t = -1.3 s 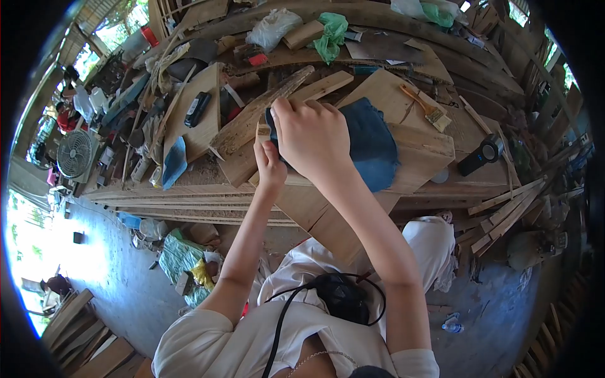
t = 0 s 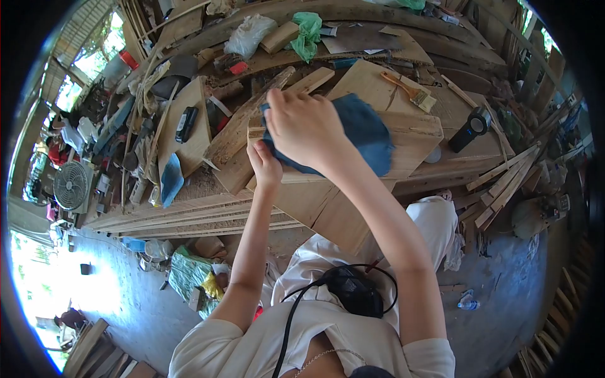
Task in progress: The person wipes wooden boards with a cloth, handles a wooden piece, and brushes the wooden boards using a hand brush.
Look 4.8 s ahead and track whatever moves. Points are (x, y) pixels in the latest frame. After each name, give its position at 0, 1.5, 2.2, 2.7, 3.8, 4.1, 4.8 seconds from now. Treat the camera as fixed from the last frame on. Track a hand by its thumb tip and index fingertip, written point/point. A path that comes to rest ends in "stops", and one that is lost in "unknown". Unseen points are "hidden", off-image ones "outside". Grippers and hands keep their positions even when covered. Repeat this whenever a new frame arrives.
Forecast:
blue wiping cloth: (354, 135) (358, 145) (354, 142) (348, 140) (332, 128) (333, 130) (337, 143)
rectangular wooden board: (345, 148) (341, 147) (342, 144) (335, 141) (315, 140) (312, 141) (324, 141)
left hand: (252, 139)/(266, 123) (258, 141)/(262, 119) (263, 137)/(258, 116) (283, 146)/(281, 150) (308, 142)/(291, 140) (306, 140)/(298, 143) (305, 139)/(311, 162)
right hand: (272, 111)/(284, 107) (310, 100)/(325, 100) (309, 100)/(324, 100) (302, 97)/(317, 95) (296, 81)/(311, 81) (293, 85)/(304, 76) (297, 95)/(302, 82)

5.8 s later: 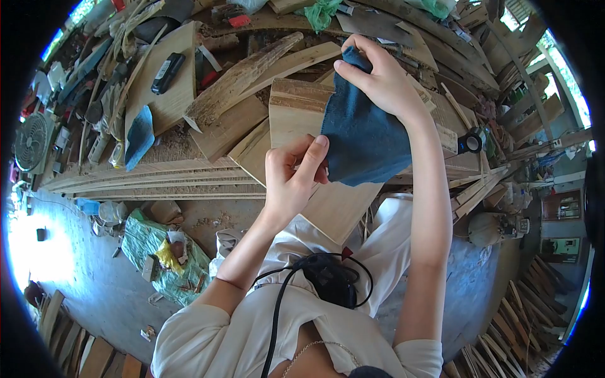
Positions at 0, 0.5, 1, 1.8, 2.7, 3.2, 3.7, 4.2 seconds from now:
blue wiping cloth: (365, 130) (355, 132) (347, 121) (357, 117) (340, 136) (347, 125) (403, 148) (401, 147)
rectangular wooden board: (355, 129) (356, 129) (353, 126) (361, 132) (365, 132) (369, 135) (363, 135) (351, 133)
left hand: (322, 136)/(324, 165) (311, 135)/(307, 157) (336, 126)/(289, 75) (319, 108)/(283, 78) (260, 97)/(277, 78) (247, 92)/(280, 74) (258, 89)/(281, 80) (264, 82)/(260, 75)
right hand: (338, 65)/(344, 55) (324, 63)/(330, 50) (304, 56)/(314, 47) (363, 22)/(372, 14) (300, 61)/(310, 46) (256, 69)/(270, 49) (412, 89)/(414, 85) (407, 90)/(406, 87)

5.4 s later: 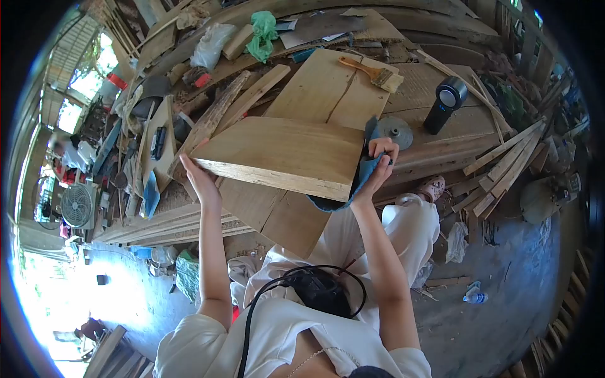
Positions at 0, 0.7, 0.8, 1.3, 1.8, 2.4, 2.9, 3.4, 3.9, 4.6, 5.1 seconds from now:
blue wiping cloth: (362, 170) (364, 177) (365, 177) (364, 170) (306, 124) (260, 161) (254, 126) (252, 115) (256, 141) (252, 121) (260, 146)
rectangular wooden board: (284, 154) (307, 141) (306, 145) (292, 143) (286, 143) (292, 142) (297, 130) (301, 128) (297, 129) (297, 128) (292, 129)
left hand: (178, 155)/(203, 139) (290, 180)/(277, 152) (313, 190)/(303, 157) (310, 187)/(296, 150) (328, 167)/(300, 130) (259, 164)/(261, 135) (270, 113)/(270, 96) (261, 99)/(256, 89) (266, 123)/(263, 106) (262, 104)/(258, 89) (274, 131)/(271, 109)
right hand: (388, 156)/(374, 152) (392, 151)/(384, 150) (393, 152)/(382, 148) (413, 146)/(398, 147) (325, 83)/(312, 86) (340, 114)/(345, 115) (322, 129)/(329, 115) (323, 131)/(330, 108) (336, 129)/(340, 108) (337, 118)/(347, 104) (345, 112)/(358, 100)

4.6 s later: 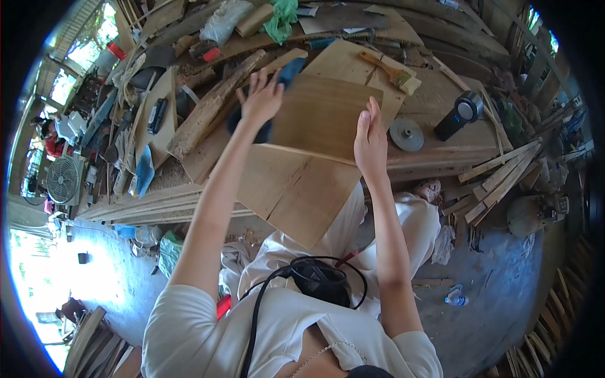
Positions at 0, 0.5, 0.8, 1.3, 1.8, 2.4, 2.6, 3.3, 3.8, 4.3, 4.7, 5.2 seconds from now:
blue wiping cloth: (266, 102) (275, 130) (322, 100) (295, 109) (267, 120) (277, 124) (314, 95) (329, 101) (276, 105) (266, 105) (355, 123) (322, 98)
left hand: (279, 85)/(276, 70) (292, 116)/(292, 92) (345, 85)/(344, 67) unknown
right hand: (366, 112)/(373, 100) (376, 108)/(384, 98) (384, 108)/(388, 98) (399, 108)/(401, 101) (400, 115)/(403, 107) (397, 117)/(404, 110) (404, 116)/(409, 108) (412, 117)/(415, 111) (391, 113)/(396, 106) stops

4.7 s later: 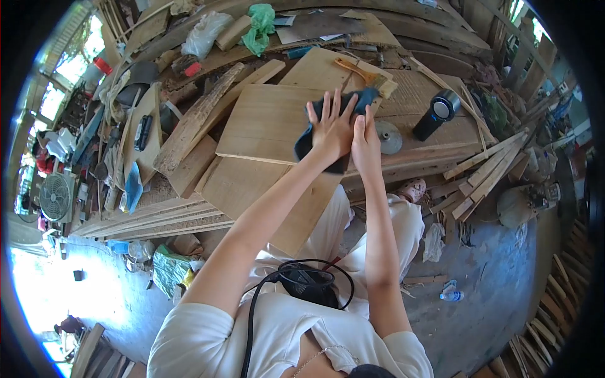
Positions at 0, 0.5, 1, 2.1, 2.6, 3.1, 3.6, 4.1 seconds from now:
blue wiping cloth: (331, 130) (299, 108) (254, 111) (256, 139) (312, 151) (315, 126) (245, 115) (248, 133)
left hand: (356, 119)/(353, 96) (317, 89)/(307, 73) (272, 93)/(265, 79) (272, 122)/(270, 102) (335, 143)/(340, 119) (336, 112)/(336, 92) (261, 93)/(252, 80) (268, 114)/(264, 97)
right hand: (361, 116)/(367, 108) (362, 118)/(367, 110) (373, 118)/(380, 108) (376, 117)/(377, 107) (368, 115)/(370, 106) (368, 114)/(372, 104) (362, 111)/(367, 101) (367, 113)/(373, 103)

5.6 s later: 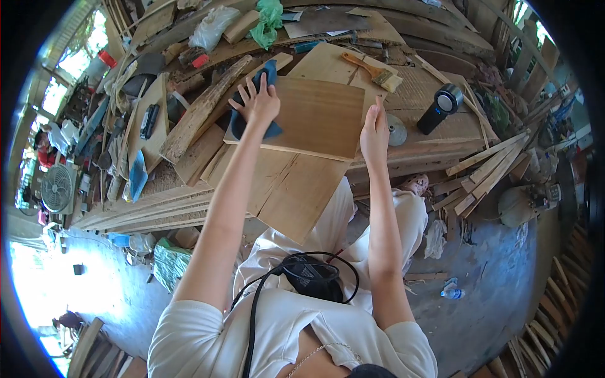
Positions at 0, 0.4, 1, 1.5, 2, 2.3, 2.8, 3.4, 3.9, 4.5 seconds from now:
blue wiping cloth: (255, 106) (327, 108) (348, 117) (276, 110) (252, 118) (331, 129) (264, 125) (275, 135) (189, 96) (184, 92)
left hand: (271, 86)/(261, 74) (349, 97)/(346, 80) (376, 117)/(375, 96) (298, 95)/(291, 79) (270, 98)/(265, 83) (355, 120)/(351, 100) (281, 105)/(273, 90) (263, 110)/(271, 123) (181, 101)/(160, 99) (177, 124)/(161, 121)
right hand: (375, 105)/(378, 99) (389, 105)/(389, 99) (387, 104)/(388, 97) (389, 107)/(389, 101) (388, 108)/(389, 102) (389, 112)/(391, 106) (387, 112)/(387, 106) (382, 108)/(385, 101) (373, 107)/(377, 100) (369, 109)/(371, 103)

